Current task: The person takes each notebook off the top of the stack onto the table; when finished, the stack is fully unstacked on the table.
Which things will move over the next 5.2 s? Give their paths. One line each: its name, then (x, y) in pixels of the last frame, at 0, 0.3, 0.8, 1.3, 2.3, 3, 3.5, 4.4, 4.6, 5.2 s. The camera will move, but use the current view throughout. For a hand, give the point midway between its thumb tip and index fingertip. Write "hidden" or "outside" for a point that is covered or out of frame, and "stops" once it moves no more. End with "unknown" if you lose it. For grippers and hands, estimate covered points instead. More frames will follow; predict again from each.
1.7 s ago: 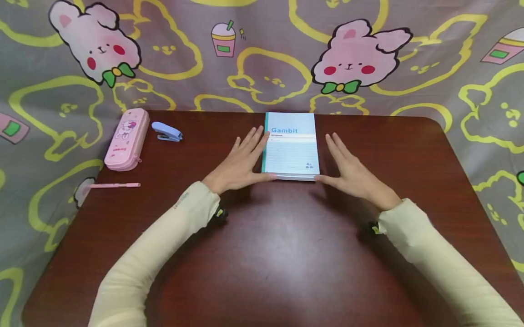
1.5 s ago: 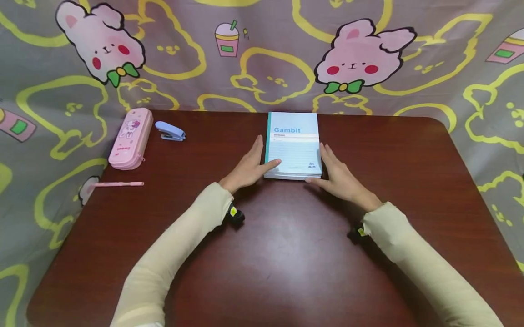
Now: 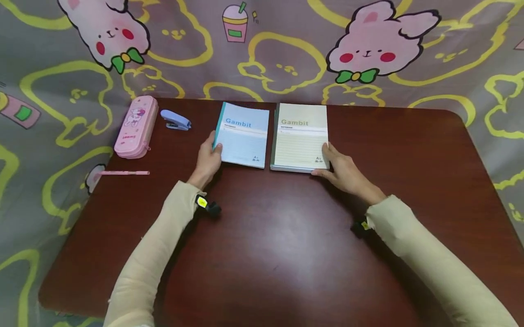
beige Gambit notebook: (300, 135) (300, 135) (303, 136) (308, 137) (360, 144) stops
blue Gambit notebook: hidden hidden hidden hidden (302, 137) (301, 137) (304, 137) (364, 127) (409, 127) (431, 136)
left hand: (215, 136) (221, 143) (285, 152) stops
right hand: (318, 158) (318, 157) (317, 156) (328, 146) (381, 153) (320, 142) (321, 143) (390, 130) (437, 130) (462, 138)

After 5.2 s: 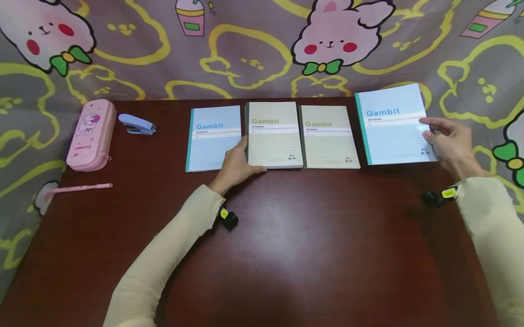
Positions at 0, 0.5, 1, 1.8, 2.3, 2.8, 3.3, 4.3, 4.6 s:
blue Gambit notebook: (395, 124) (388, 133) stops
beige Gambit notebook: (273, 134) (273, 134) (273, 134) (274, 133) (271, 129) (211, 197) (212, 218) (216, 221) (216, 221)
left hand: (257, 150) (258, 150) (257, 150) (262, 147) (244, 128) (180, 200) (184, 228) (241, 160) (255, 151)
right hand: (422, 124) (413, 133) unknown

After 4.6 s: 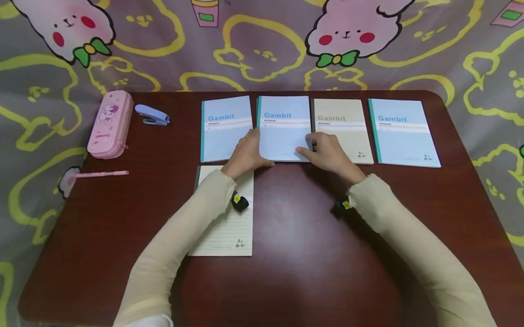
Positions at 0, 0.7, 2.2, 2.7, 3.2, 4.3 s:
blue Gambit notebook: (285, 128) (294, 126) (293, 208) stops
beige Gambit notebook: hidden (269, 126) (269, 126) (281, 129) (294, 126) (374, 216)
right hand: (302, 143) (314, 127) (310, 181) (295, 131) (315, 119) (396, 217)

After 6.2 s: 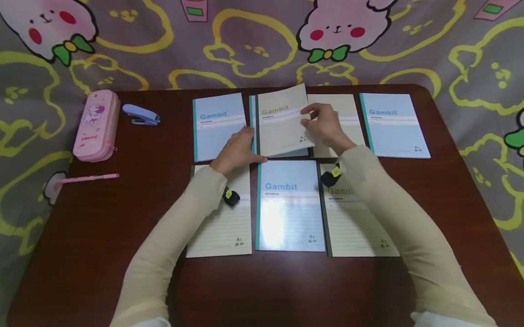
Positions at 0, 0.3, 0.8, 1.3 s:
beige Gambit notebook: (283, 120) (335, 123) (448, 200) (427, 209)
right hand: (303, 117) (356, 125) (471, 200) (457, 217)

